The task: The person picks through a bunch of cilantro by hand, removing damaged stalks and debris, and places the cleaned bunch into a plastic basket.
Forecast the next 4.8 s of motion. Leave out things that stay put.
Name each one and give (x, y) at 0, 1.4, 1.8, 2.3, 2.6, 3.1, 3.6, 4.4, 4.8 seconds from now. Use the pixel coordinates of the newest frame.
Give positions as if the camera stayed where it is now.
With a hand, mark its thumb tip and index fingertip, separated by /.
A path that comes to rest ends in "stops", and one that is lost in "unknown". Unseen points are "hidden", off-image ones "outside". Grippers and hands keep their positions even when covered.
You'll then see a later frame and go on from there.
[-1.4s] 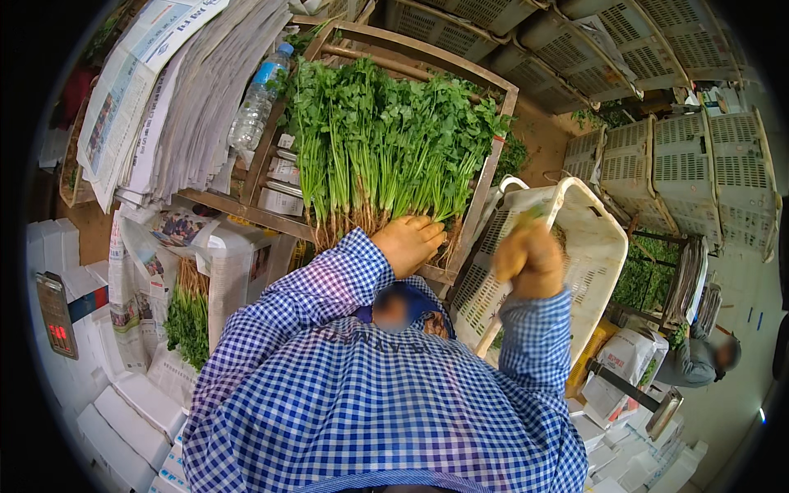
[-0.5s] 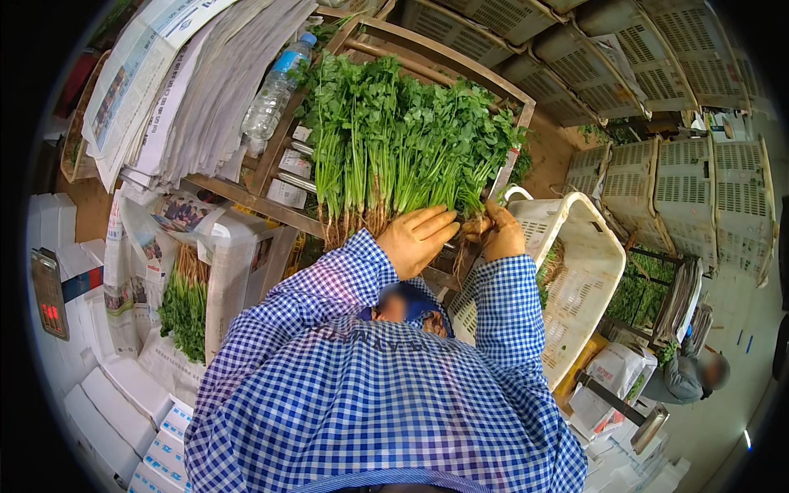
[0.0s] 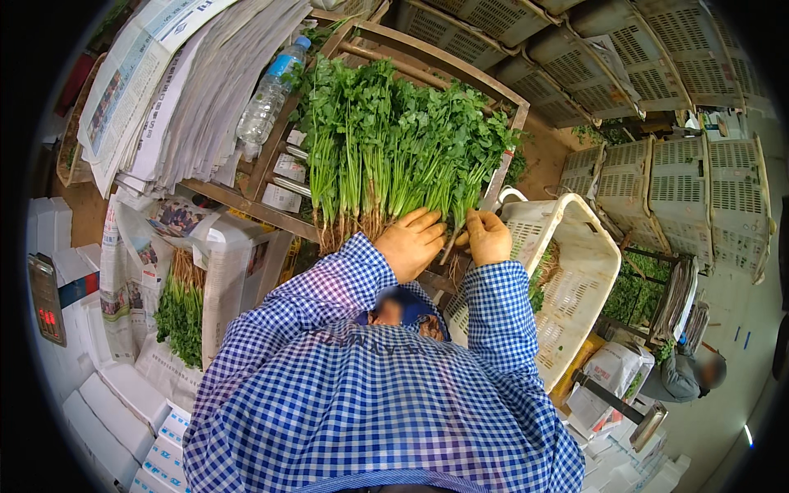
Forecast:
large cilantro bunch with roots: (401, 154) (392, 162) (379, 159) (379, 148) (383, 149) (382, 151) (385, 157) stops
left hand: (431, 254)/(441, 234) (298, 188)/(347, 148) (311, 194)/(342, 140) (322, 195)/(338, 140) (317, 195)/(346, 141) (322, 195)/(345, 141) (325, 196)/(355, 148) (323, 193)/(362, 161) (318, 200)/(362, 167)
right hand: (463, 211)/(461, 221) (466, 213)/(460, 172) (402, 184)/(411, 163) (354, 208)/(353, 173) (347, 209)/(350, 191) (338, 205)/(351, 190) (387, 241)/(393, 243) (363, 224)/(374, 200) (416, 253)/(403, 244)

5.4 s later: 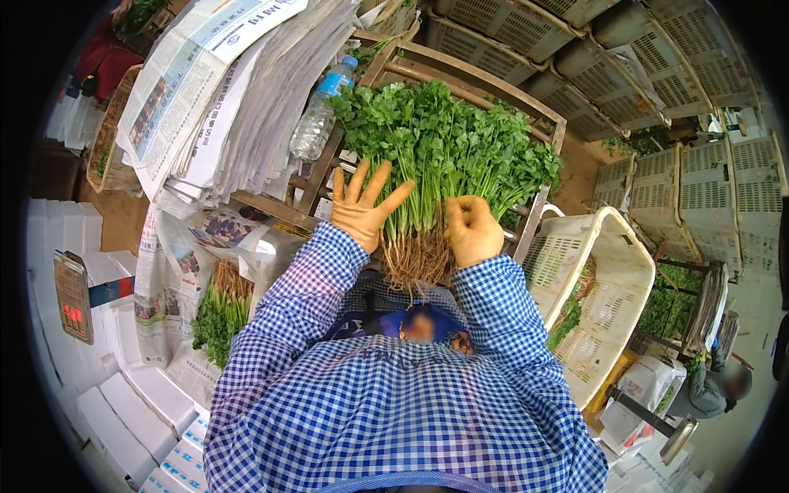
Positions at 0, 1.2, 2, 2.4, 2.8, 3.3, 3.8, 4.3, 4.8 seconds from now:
large cilantro bunch with roots: (434, 173) (444, 179) (449, 164) (438, 211) (438, 210) (442, 205) (445, 205) stops
left hand: (370, 211)/(408, 180) (374, 223)/(430, 201) (437, 198)/(456, 122) (419, 176)/(391, 134) (426, 184)/(395, 149) (418, 172)/(396, 120) (452, 200)/(457, 179) (465, 209)/(463, 179) (462, 206)/(453, 197)
right hand: (445, 207)/(454, 208) (519, 231)/(542, 191) (474, 186)/(464, 128) (480, 193)/(501, 163) (470, 190)/(493, 167) (493, 201)/(504, 187) (499, 184)/(504, 173) (474, 171)/(489, 156) (488, 180)/(499, 162)

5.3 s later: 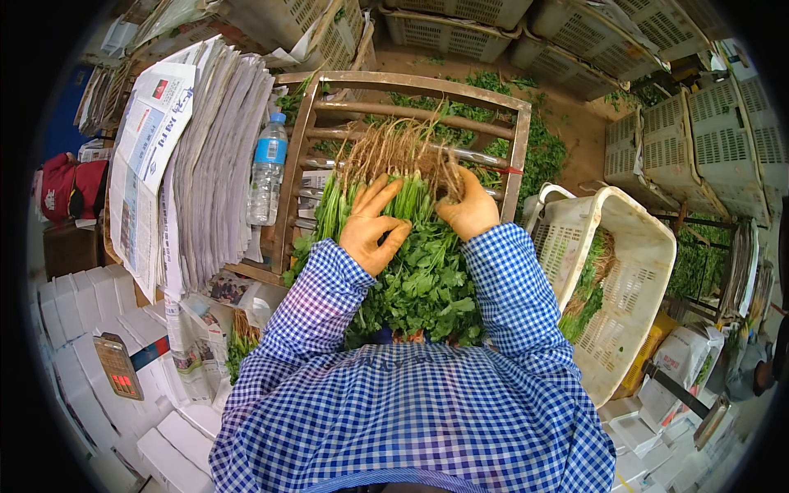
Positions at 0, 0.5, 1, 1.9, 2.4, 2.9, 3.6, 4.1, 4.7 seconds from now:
large cilantro bunch with roots: (402, 232) (407, 228) (405, 225) (388, 221) (392, 224) (390, 226) (393, 223) (391, 229) (386, 228)
left hand: (406, 229)/(402, 225) (404, 225)/(397, 226) (392, 229)/(389, 230) (429, 246)/(431, 205) (442, 254)/(446, 214) (446, 256)/(448, 218) (450, 255)/(452, 219) (456, 255)/(456, 220) (445, 245)/(447, 208)
right hand: (437, 203)/(457, 167) (438, 196)/(458, 169) (431, 172)/(445, 148) (439, 220)/(445, 184) (432, 177)/(450, 179) (497, 98)/(494, 96) (419, 116)/(422, 122) (398, 152)/(393, 134) (397, 129)/(393, 110)

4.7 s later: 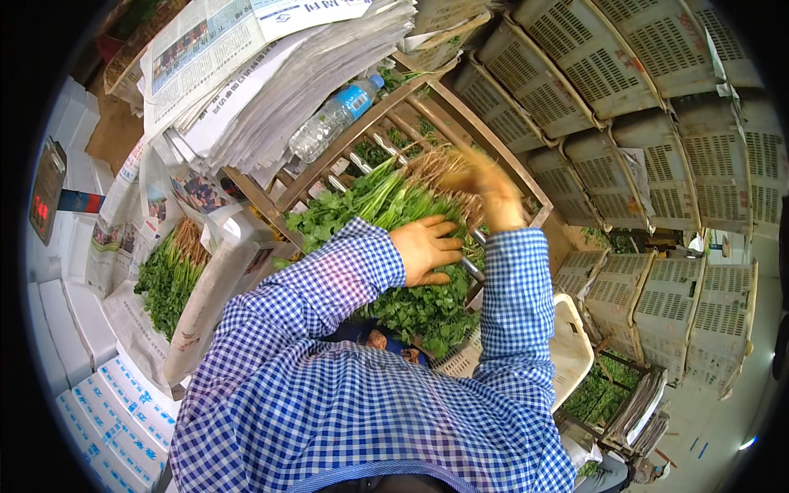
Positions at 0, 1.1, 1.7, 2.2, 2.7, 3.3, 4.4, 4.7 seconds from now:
large cilantro bunch with roots: (401, 237) (412, 237) (414, 245) (437, 247) (432, 243) (341, 229) (131, 255) (146, 264)
left hand: (445, 278)/(461, 250) (404, 253)/(382, 181) (388, 215)/(359, 155) (413, 231)/(382, 182) (418, 235)/(385, 195) (298, 294)/(263, 187) (191, 302)/(185, 257) (176, 287)/(186, 266)
right hand: (475, 168)/(475, 151) (548, 201)/(563, 204) (451, 243)/(471, 230) (419, 234)/(458, 225) (422, 236)/(454, 226) (394, 267)/(424, 238) (183, 268)/(199, 267) (189, 233)/(197, 224)

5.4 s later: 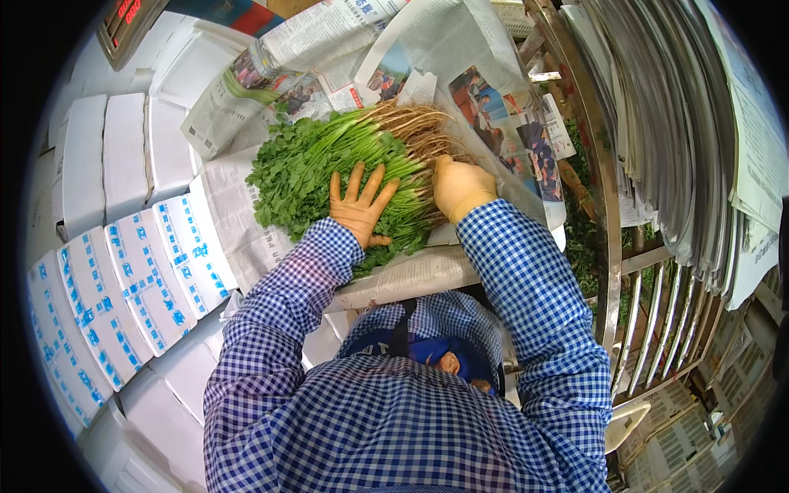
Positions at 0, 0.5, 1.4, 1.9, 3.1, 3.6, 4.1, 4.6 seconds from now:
large cilantro bunch with roots: (351, 175) (366, 175) (447, 262) (447, 262) hidden hidden hidden hidden
small cilantro bunch with roots: hidden hidden hidden (562, 434) (530, 393) (533, 390) (532, 394) (525, 429)
left hand: (387, 244)/(394, 179) (389, 236)/(392, 187) (286, 150)/(297, 133) (586, 389)/(608, 387) (618, 396)/(630, 391) (618, 395)/(632, 393) (619, 399)/(631, 398) (533, 432)/(535, 428)
right hand: (445, 179)/(450, 171) (538, 288)/(528, 289) (498, 318)/(509, 304) (543, 436)/(541, 428) (538, 395)/(541, 398) (524, 385)/(533, 392) (529, 389)/(527, 392) (503, 419)/(507, 418)

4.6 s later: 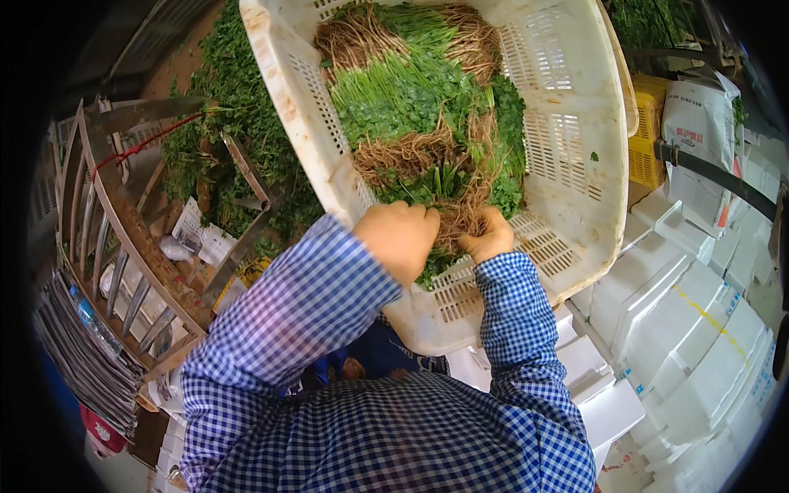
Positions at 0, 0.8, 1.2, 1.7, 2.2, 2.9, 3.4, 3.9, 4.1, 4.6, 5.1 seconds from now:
small cilantro bunch with roots: (449, 222) (443, 218) (420, 224) (436, 225) (456, 232) (439, 210) (419, 201) (429, 203) (466, 209) (483, 209) (469, 177)
left hand: (417, 239)/(429, 218) (467, 184)/(466, 187) (444, 161)/(455, 175) (478, 146)/(480, 155) (477, 170)/(491, 160) (431, 117)/(437, 109) (426, 126)/(430, 117) (419, 128)/(417, 122) (420, 154)/(420, 149) (462, 219)/(459, 201) (475, 203)/(463, 190)
right hand: (458, 235)/(470, 214) (442, 218)/(484, 180) (395, 247)/(420, 190) (432, 210)/(446, 194) (461, 217)/(471, 203) (453, 217)/(462, 196) (405, 218)/(429, 175) (433, 210)/(453, 186) (478, 207)/(504, 185) (480, 216)/(496, 176) (457, 154)/(483, 132)

